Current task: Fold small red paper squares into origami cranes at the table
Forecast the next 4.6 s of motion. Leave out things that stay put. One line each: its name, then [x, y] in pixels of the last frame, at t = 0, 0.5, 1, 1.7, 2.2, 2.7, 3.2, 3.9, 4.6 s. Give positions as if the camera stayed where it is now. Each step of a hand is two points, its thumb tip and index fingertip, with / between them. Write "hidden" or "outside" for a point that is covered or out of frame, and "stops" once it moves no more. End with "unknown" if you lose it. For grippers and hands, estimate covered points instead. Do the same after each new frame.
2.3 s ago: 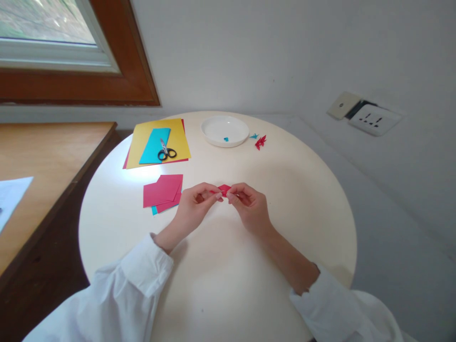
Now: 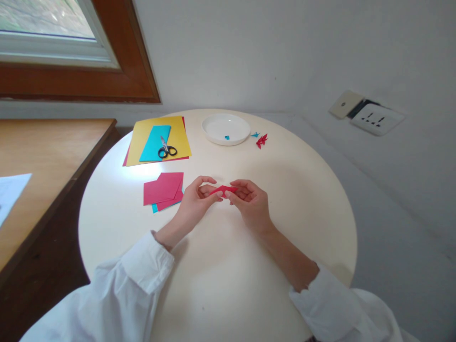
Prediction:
partly folded red origami paper: [224, 190] [223, 191] [222, 190] [223, 184] [217, 179] [220, 183] [218, 182] [218, 183] [217, 191]
left hand: [227, 191]/[217, 185] [228, 194]/[224, 199] [227, 195]/[221, 199] [225, 191]/[224, 189] [219, 182]/[217, 186] [221, 184]/[221, 190] [217, 182]/[218, 189] [220, 181]/[221, 188] [221, 188]/[219, 190]
right hand: [225, 192]/[231, 186] [224, 194]/[228, 184] [224, 195]/[226, 184] [226, 188]/[231, 180] [220, 184]/[228, 177] [224, 182]/[223, 181] [219, 182]/[222, 179] [226, 180]/[226, 182] [222, 192]/[220, 186]

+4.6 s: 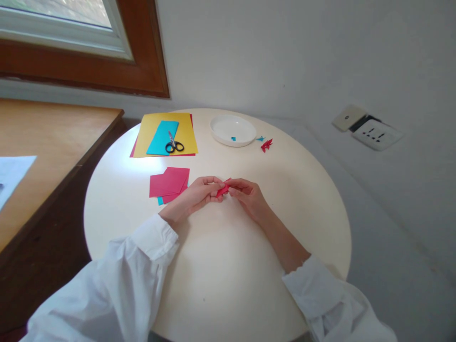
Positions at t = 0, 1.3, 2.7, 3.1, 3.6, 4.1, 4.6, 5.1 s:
partly folded red origami paper: [223, 189] [224, 187] [224, 184] [226, 180] stops

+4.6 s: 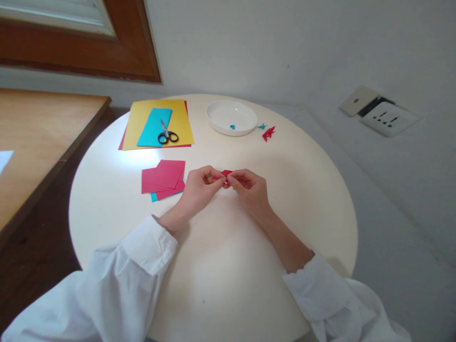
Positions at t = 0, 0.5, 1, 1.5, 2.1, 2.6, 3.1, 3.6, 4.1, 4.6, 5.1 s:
partly folded red origami paper: [227, 175] [226, 174] [227, 174] [225, 174] [226, 175] [226, 174] [227, 177] [230, 181] [231, 182] stops
left hand: [231, 178]/[225, 181] [231, 179]/[223, 183] [227, 178]/[224, 182] [226, 177]/[221, 181] [228, 177]/[212, 179] [227, 175]/[211, 180] [233, 177]/[213, 182] [237, 182]/[220, 181] [228, 182]/[223, 178] [240, 184]/[233, 192] [236, 182]/[233, 187]
right hand: [227, 177]/[228, 179] [226, 178]/[228, 179] [226, 179]/[228, 180] [225, 179]/[228, 180] [227, 177]/[239, 173] [227, 177]/[238, 169] [232, 173]/[236, 178] [232, 173]/[237, 189] stops

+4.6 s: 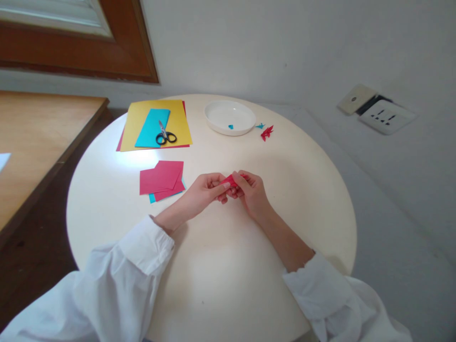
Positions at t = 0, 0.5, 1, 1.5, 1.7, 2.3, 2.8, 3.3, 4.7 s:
partly folded red origami paper: [231, 181] [232, 181] [225, 174] stops
left hand: [237, 183]/[231, 191] [233, 181]/[230, 186] [226, 175]/[221, 182] [227, 176]/[224, 177] [229, 174]/[224, 171] [230, 176]/[225, 174] [233, 178]/[227, 174] [232, 179]/[226, 178] [229, 178]/[221, 179]
right hand: [232, 173]/[233, 188] [233, 171]/[235, 187] [234, 168]/[231, 173] [229, 173]/[230, 175] [231, 172]/[232, 175] [228, 177]/[229, 173] [227, 176]/[228, 177] stops

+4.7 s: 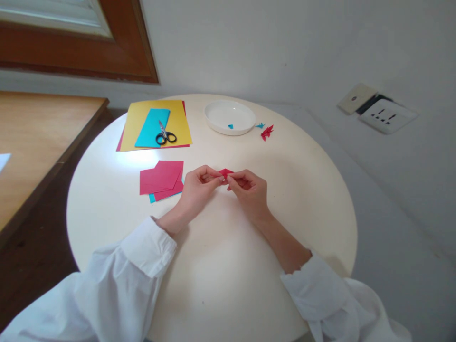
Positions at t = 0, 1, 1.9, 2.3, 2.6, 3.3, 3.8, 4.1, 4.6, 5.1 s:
left hand: [229, 178]/[222, 180] [227, 179]/[221, 181] [230, 179]/[222, 170] [228, 178]/[224, 172] [226, 178]/[223, 172] [228, 178]/[222, 171] [229, 177]/[224, 172] [230, 177]/[221, 168] stops
right hand: [227, 179]/[227, 179] [226, 179]/[227, 181] [225, 180]/[227, 183] [223, 181]/[232, 173] [221, 181]/[226, 179] [224, 179]/[225, 180] [226, 177]/[225, 178] [227, 176]/[228, 177] [227, 176]/[228, 178] [227, 176]/[229, 169]

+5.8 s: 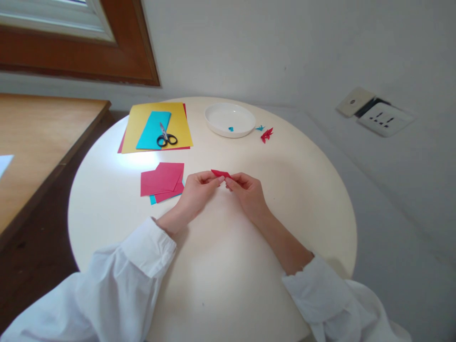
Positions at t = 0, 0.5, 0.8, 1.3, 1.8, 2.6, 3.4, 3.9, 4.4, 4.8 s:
left hand: [230, 178]/[228, 182] [226, 183]/[226, 192] [228, 181]/[224, 187] [231, 177]/[226, 179] stops

